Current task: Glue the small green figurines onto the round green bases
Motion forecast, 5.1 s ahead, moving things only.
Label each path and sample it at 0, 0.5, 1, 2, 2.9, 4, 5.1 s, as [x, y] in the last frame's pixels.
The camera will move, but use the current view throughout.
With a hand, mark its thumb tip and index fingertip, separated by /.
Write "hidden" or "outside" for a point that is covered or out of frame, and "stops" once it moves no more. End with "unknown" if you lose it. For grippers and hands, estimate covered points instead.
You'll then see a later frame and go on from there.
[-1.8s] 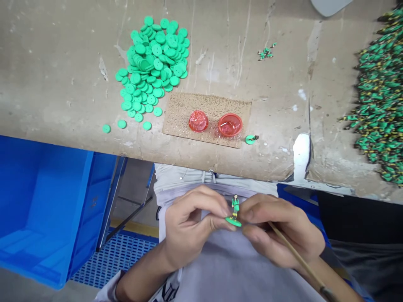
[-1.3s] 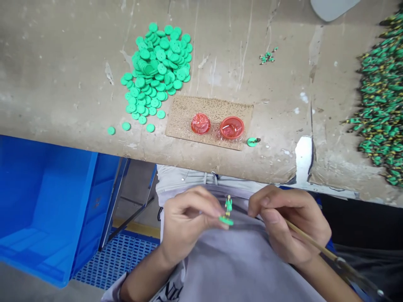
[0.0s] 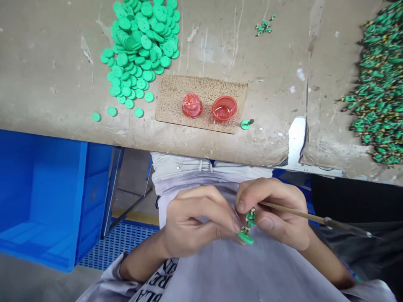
round green base: [246, 238] [243, 238] [240, 236] [237, 236] [233, 206] [229, 198] [230, 204]
small green figurine: [250, 220] [250, 223] [245, 221] [248, 226] [240, 224] [242, 211] [244, 207]
thin wooden glue brush: [313, 218] [318, 221] [307, 218] [308, 210] [306, 222] [305, 251] [302, 241]
left hand: [248, 239]/[239, 237] [245, 239]/[242, 236] [242, 232]/[239, 235] [243, 240]/[234, 232] [230, 210]/[237, 207] [229, 204]/[234, 196] [235, 213]/[239, 200]
right hand: [256, 225]/[239, 215] [257, 227]/[242, 221] [251, 226]/[237, 221] [261, 237]/[245, 221] [238, 207]/[239, 206] [241, 215]/[239, 215] [243, 209]/[240, 206]

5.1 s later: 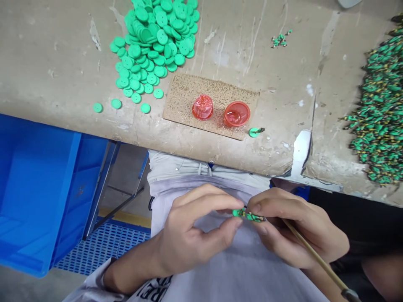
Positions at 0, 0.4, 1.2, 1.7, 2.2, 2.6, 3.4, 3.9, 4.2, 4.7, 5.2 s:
round green base: [237, 213] [237, 208] [233, 199] [243, 174] [251, 154] [263, 148] [258, 151] [252, 154] [254, 152] [254, 152] [252, 158]
small green figurine: [253, 217] [253, 209] [254, 200] [290, 122] [286, 123] [282, 123] hidden hidden hidden hidden hidden
small green figurine: hidden hidden hidden hidden hidden hidden hidden [390, 47] [287, 101] stops
thin wooden glue brush: [318, 258] [320, 241] [308, 204] [305, 136] [294, 136] [286, 136] outside [382, 59] [382, 43] outside hidden
left hand: [242, 223]/[249, 210] [244, 223]/[245, 207] [235, 208]/[234, 196] [261, 156]/[259, 156] [259, 157]/[257, 153] [258, 152]/[266, 150] [253, 154]/[257, 153] [257, 157]/[254, 155] [259, 156]/[257, 156] [260, 156]/[259, 154] [256, 159]/[249, 161]
right hand: [251, 219]/[251, 216] [251, 214]/[252, 207] [261, 198]/[254, 199] [295, 133]/[289, 129] unknown

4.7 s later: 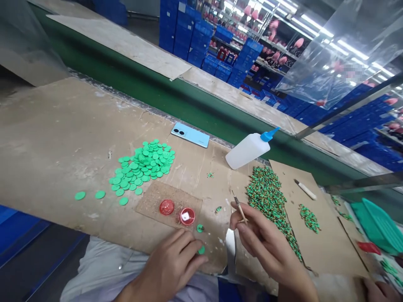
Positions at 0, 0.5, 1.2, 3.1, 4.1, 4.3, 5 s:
round green base: [201, 250] [202, 256] [194, 254] [186, 255] stops
thin wooden glue brush: [241, 211] [234, 209] [208, 211] [226, 258] [219, 259] [208, 267] [245, 272]
left hand: [205, 255]/[205, 252] [204, 258]/[200, 259] [195, 255]/[194, 258] [187, 258]/[186, 257] stops
right hand: [242, 226]/[234, 201] [235, 229]/[221, 199] [197, 211]/[191, 220] [213, 257]/[207, 263] [206, 258]/[200, 265] [191, 259]/[190, 273] [240, 267]/[228, 267]

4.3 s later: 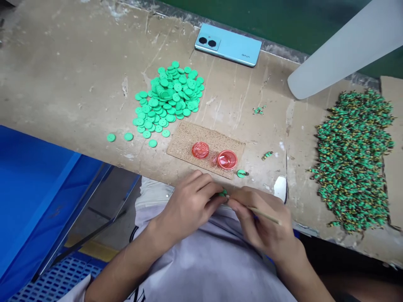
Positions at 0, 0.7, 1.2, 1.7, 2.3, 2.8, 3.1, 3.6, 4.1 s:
round green base: [224, 192] [223, 193] [223, 193] [223, 193] [223, 193] [220, 194] [217, 194] stops
thin wooden glue brush: [255, 211] [318, 225] [306, 218] [306, 218] [306, 220] [305, 221] [313, 222] [280, 156] [269, 156]
left hand: [225, 195]/[221, 197] [225, 196]/[222, 195] [222, 195]/[226, 197] [218, 198]/[217, 205] [219, 203]/[220, 210] [212, 201]/[219, 204] [213, 203]/[223, 205] [218, 199]/[223, 189] [217, 198]/[222, 190]
right hand: [232, 201]/[232, 212] [309, 219]/[284, 214] [297, 211]/[278, 210] [294, 212]/[277, 210] [298, 215]/[279, 207] [297, 214]/[278, 207] [306, 217]/[284, 209] [261, 152]/[250, 163] [250, 152]/[244, 159]

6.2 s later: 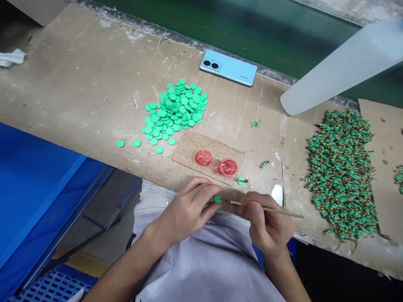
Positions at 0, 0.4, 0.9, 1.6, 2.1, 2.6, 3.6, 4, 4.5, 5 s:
small green figurine: [264, 164] [264, 164] [264, 164] [264, 164] [264, 164] [264, 164] [264, 164] [264, 164] [261, 162] [249, 218]
thin wooden glue brush: [264, 209] [263, 208] [256, 210] [317, 257] [307, 200] [284, 217] [295, 189] [276, 176] [279, 185] [279, 185]
left hand: [219, 202]/[224, 194] [219, 202]/[223, 194] [219, 202]/[223, 197] [217, 201]/[222, 196] [216, 201]/[226, 188] [217, 203]/[227, 194] [214, 204]/[221, 191] [224, 198]/[232, 191] [214, 200]/[223, 200] [248, 225]/[245, 217]
right hand: [248, 204]/[242, 210] [246, 204]/[241, 210] [240, 205]/[235, 211] [305, 248]/[280, 235] [301, 198]/[292, 191] [271, 229]/[257, 209] [260, 209]/[269, 187] [274, 190]/[271, 180] [269, 165]/[264, 165] [256, 225]/[253, 223]

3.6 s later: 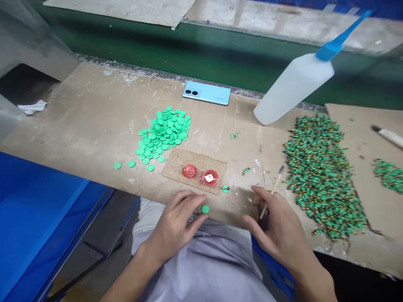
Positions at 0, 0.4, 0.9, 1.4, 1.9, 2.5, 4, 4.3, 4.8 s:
small green figurine: [246, 171] [246, 171] [242, 171] [227, 223] [230, 209] [217, 212] [215, 213] stops
thin wooden glue brush: [271, 193] [256, 182] [260, 190] stops
left hand: [201, 215]/[205, 201] [209, 207]/[215, 200] [198, 210]/[205, 209] [222, 229]/[219, 222] [211, 210]/[213, 202] [212, 212]/[212, 208] [209, 213]/[212, 213] stops
right hand: [242, 215]/[249, 193] [254, 196]/[253, 186] [247, 173]/[244, 173] [236, 230]/[227, 227] [232, 218]/[227, 213] [221, 217]/[216, 212] [225, 219]/[212, 219] [221, 220]/[212, 219] [218, 219]/[213, 218]

